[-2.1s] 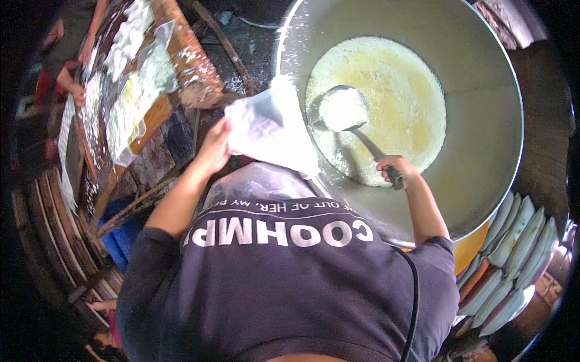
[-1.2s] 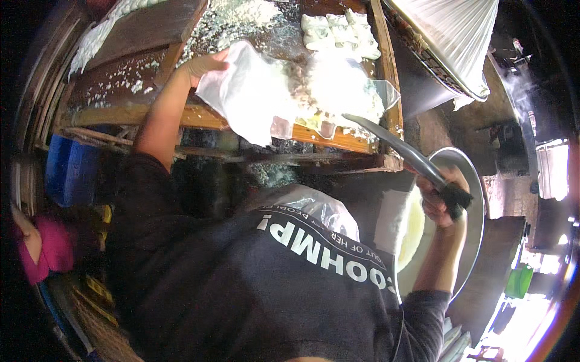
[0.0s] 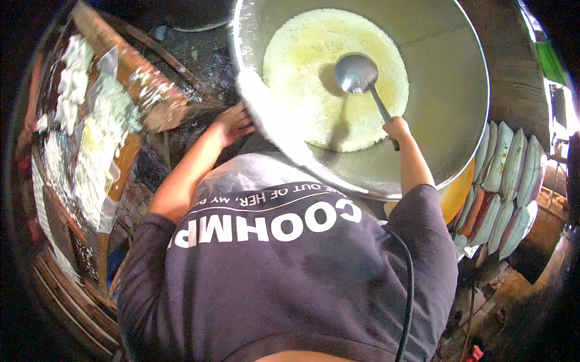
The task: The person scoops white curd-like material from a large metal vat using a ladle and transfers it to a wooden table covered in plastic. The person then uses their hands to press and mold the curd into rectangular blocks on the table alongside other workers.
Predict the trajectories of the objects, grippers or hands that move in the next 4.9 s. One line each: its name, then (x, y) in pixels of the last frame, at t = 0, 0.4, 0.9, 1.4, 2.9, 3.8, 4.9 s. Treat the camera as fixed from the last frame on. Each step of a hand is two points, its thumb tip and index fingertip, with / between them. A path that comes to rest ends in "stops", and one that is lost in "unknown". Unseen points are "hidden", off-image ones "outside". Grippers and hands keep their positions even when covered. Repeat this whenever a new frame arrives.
long-handled metal ladle: (366, 83) (357, 127) (305, 98) (358, 62) (70, 133) (345, 113) (381, 90)
thin white cloth square: hidden hidden (249, 129) (317, 111) (81, 213) hidden hidden
left hand: (243, 102)/(252, 105) (247, 104)/(266, 118) (225, 136)/(241, 148) (354, 101)/(312, 49) (65, 216)/(63, 214) (246, 118)/(257, 125) (232, 117)/(236, 113)
right hand: (386, 127)/(389, 128) (376, 156)/(379, 159) (338, 137)/(338, 137) (396, 65)/(396, 72) (111, 179)/(104, 144) (347, 122)/(348, 123) (412, 108)/(407, 111)

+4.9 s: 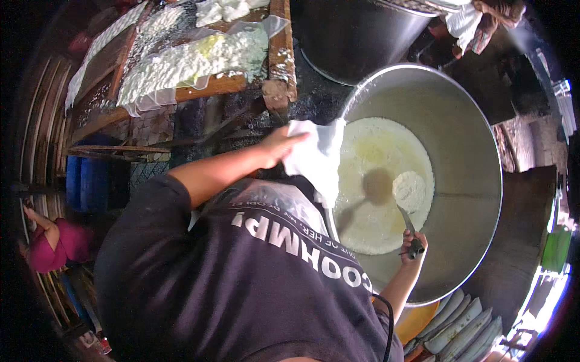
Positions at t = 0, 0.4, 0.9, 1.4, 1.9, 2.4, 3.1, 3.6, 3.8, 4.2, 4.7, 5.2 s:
long-handled metal ladle: (405, 206) (405, 171) (256, 22) (215, 21) (412, 124) (381, 245) (395, 198) (389, 181) (380, 184) (375, 194) (378, 198) (375, 201)
thin white cloth square: (313, 154) (373, 86) (221, 38) (208, 44) hidden hidden hidden hidden hidden hidden hidden hidden
thin white cloth square: hidden hidden hidden hidden hidden hidden hidden (328, 171) (325, 174) (331, 157) (333, 152) (324, 148)
left hand: (311, 136)/(311, 138) (375, 59)/(382, 52) (208, 33)/(218, 24) (203, 37)/(210, 28) (295, 120)/(311, 126) (296, 144)/(299, 151) (285, 147)/(287, 154) (350, 135)/(355, 132) (346, 132)/(349, 128) (356, 122)/(356, 116) (357, 116)/(357, 110) (312, 133)/(294, 134)
right hand: (418, 232)/(412, 233) (437, 202)/(428, 205) (321, 2)/(298, 29) outside/(242, 20) (395, 197)/(402, 187) (361, 242)/(359, 243) (377, 210)/(375, 212) (386, 204)/(384, 208) (382, 205)/(380, 210) (373, 220)/(371, 224) (375, 225)/(373, 229) (373, 226)/(371, 230)

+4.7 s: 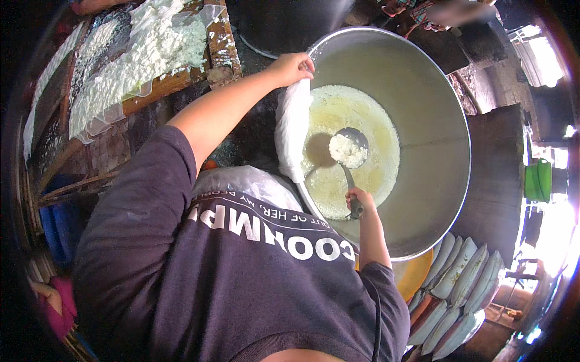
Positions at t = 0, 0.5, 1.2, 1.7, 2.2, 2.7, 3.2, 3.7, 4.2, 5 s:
long-handled metal ladle: (346, 163) (344, 167) (349, 134) (354, 96) (124, 47) (297, 20) (343, 188) (364, 192) (395, 173) (364, 62)
thin white cloth square: (293, 127) (282, 125) (377, 199) (198, 54) (128, 63) hidden hidden hidden hidden hidden
thin white cloth square: hidden hidden hidden hidden hidden hidden hidden hidden (255, 141) (230, 29)
left hand: (310, 86)/(308, 80) (268, 112)/(249, 117) (383, 169)/(384, 181) (196, 31)/(218, 23) (121, 52)/(132, 39) (116, 31)/(118, 22) (263, 119)/(266, 125) (255, 125)/(256, 129) (230, 120)/(235, 142) (209, 29)/(233, 2)

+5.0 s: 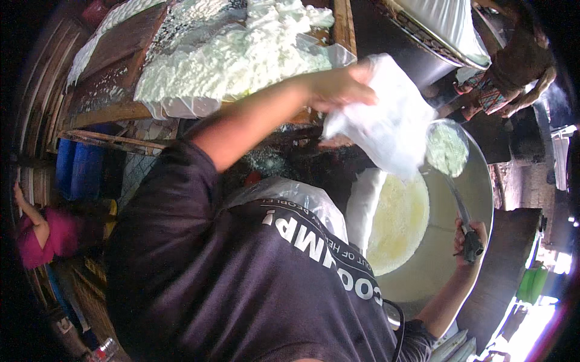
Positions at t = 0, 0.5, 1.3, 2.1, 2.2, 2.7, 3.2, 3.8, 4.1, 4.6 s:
long-handled metal ladle: (449, 172) (242, 42) (467, 173) (417, 202) (418, 197) (401, 178) (401, 214) (428, 173) (279, 58) (179, 34)
thin white cloth square: (388, 116) (211, 62) hidden hidden hidden hidden hidden hidden hidden hidden
thin white cloth square: hidden hidden hidden hidden hidden (320, 185) (360, 193) (349, 85) (193, 51) (180, 61)
left hand: (376, 109)/(393, 84) (198, 45)/(206, 41) (319, 83)/(333, 84) (341, 167)/(335, 174) (339, 170)/(331, 177) (322, 174)/(306, 183) (367, 185)/(364, 171) (309, 82)/(337, 42) (165, 51)/(180, 32) (172, 56)/(178, 38)
right hand: (474, 220)/(461, 221) (330, 35)/(300, 59) (421, 201)/(429, 198) (401, 197)/(399, 199) (400, 192)/(398, 193) (387, 189)/(386, 190) (402, 228)/(400, 230) (458, 226)/(448, 228) (381, 90)/(347, 103) (218, 30)/(218, 41)

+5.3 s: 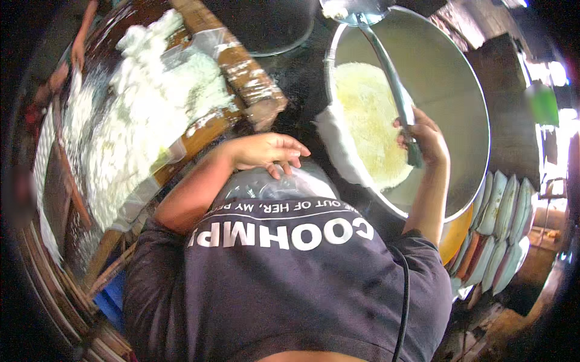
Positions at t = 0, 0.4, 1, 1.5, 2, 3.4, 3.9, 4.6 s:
long-handled metal ladle: (368, 32) (404, 127) (381, 97) (367, 110) (386, 149) (420, 148) (342, 63) (65, 204)
thin white cloth square: hidden hidden (296, 166) (308, 154) (323, 143) (355, 145) (142, 110) (99, 183)
left hand: (288, 151)/(296, 149) (320, 151)/(319, 159) (292, 152)/(293, 160) (289, 151)/(292, 158) (286, 144)/(286, 144) (366, 113)/(356, 102) (108, 115)/(114, 78) (84, 185)/(78, 158)
right hand: (410, 126)/(398, 110) (392, 136)/(391, 139) (374, 115)/(374, 117) (375, 133)/(374, 136) (401, 171)/(400, 173) (433, 157)/(428, 159) (435, 114)/(417, 119) (56, 178)/(63, 179)

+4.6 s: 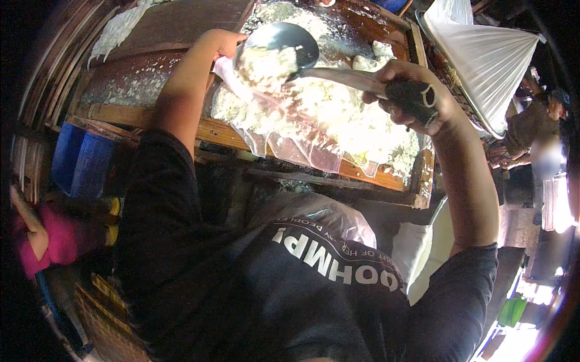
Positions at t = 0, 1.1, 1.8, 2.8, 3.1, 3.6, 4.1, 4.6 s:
long-handled metal ladle: (313, 72) (420, 270) (429, 225) (466, 247) (473, 185) (408, 86) (484, 185) (425, 248)
thin white cloth square: hidden hidden (361, 231) (478, 222) (418, 109) (327, 77) hidden hidden
left hand: (226, 60)/(246, 38) (382, 227)/(375, 230) (367, 228)/(355, 229) (482, 220)/(485, 197) (409, 92)/(409, 73) (326, 63)/(328, 47) (418, 134)/(412, 130) (383, 241)/(381, 239)
right hand: (384, 77)/(373, 82) (412, 262)/(411, 264) (418, 232)/(417, 233) (470, 264)/(466, 265) (500, 231)/(486, 225) (459, 129)/(444, 127) (460, 229)/(464, 214) (415, 248)/(413, 249)

